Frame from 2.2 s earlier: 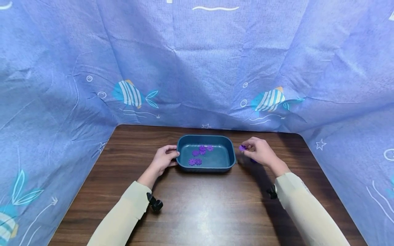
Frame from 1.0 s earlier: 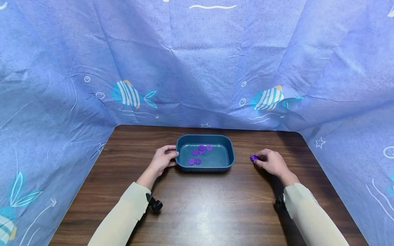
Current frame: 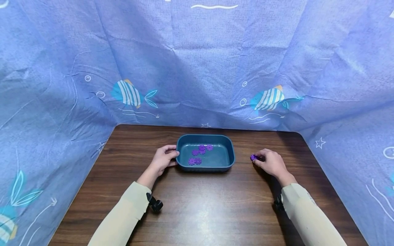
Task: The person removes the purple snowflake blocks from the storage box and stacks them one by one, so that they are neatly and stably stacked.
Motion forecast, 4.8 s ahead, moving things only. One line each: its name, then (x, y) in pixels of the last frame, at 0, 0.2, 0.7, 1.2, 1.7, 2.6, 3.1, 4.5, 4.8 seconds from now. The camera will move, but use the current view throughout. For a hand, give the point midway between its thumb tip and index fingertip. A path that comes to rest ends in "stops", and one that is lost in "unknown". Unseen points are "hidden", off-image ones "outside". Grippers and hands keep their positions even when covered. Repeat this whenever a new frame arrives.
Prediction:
right hand: (256, 159) (256, 159) (255, 158) (244, 148) (225, 142) (208, 147) (208, 150) stops

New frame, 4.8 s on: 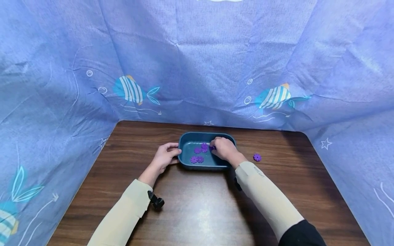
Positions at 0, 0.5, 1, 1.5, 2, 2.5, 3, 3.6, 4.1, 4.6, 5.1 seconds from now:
purple snowflake block: (212, 148) (212, 147) (220, 144) (229, 144) (241, 146) (251, 152) (257, 155) stops
right hand: (211, 149) (211, 148) (218, 146) (229, 145) (241, 147) (251, 152) (259, 156) stops

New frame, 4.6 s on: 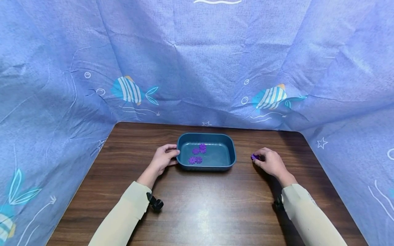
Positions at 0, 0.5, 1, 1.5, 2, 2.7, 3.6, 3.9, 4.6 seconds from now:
right hand: (256, 158) (255, 157) (247, 147) (228, 144) (208, 148) (199, 156) (197, 160) stops

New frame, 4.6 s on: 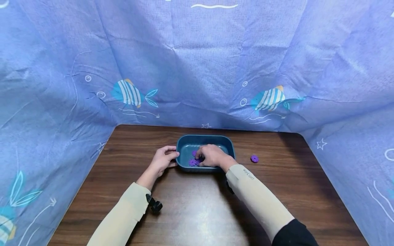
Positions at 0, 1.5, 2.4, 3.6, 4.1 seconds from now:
purple snowflake block: (198, 162) (210, 153) (224, 150) (247, 154) (254, 156)
right hand: (197, 164) (209, 154) (223, 151) (248, 154) (255, 157)

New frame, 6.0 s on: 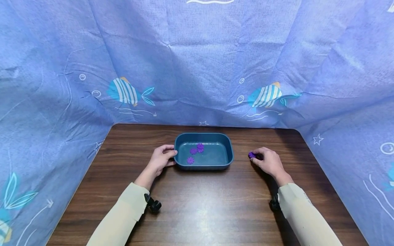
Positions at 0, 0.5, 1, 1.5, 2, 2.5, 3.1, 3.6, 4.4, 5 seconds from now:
right hand: (254, 156) (253, 156) (253, 154) (243, 146) (225, 140) (209, 143) (201, 148) (201, 152) stops

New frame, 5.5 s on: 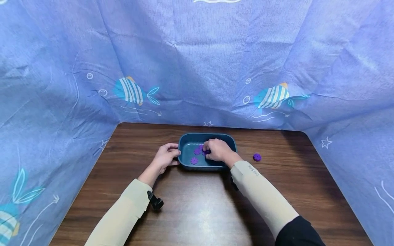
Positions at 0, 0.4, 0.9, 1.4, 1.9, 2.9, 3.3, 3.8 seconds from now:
purple snowflake block: (207, 152) (207, 152) (213, 148) (222, 145) (231, 144) (251, 150) (257, 154) (257, 156)
right hand: (204, 154) (206, 152) (212, 150) (221, 147) (231, 145) (253, 150) (259, 154) (260, 157)

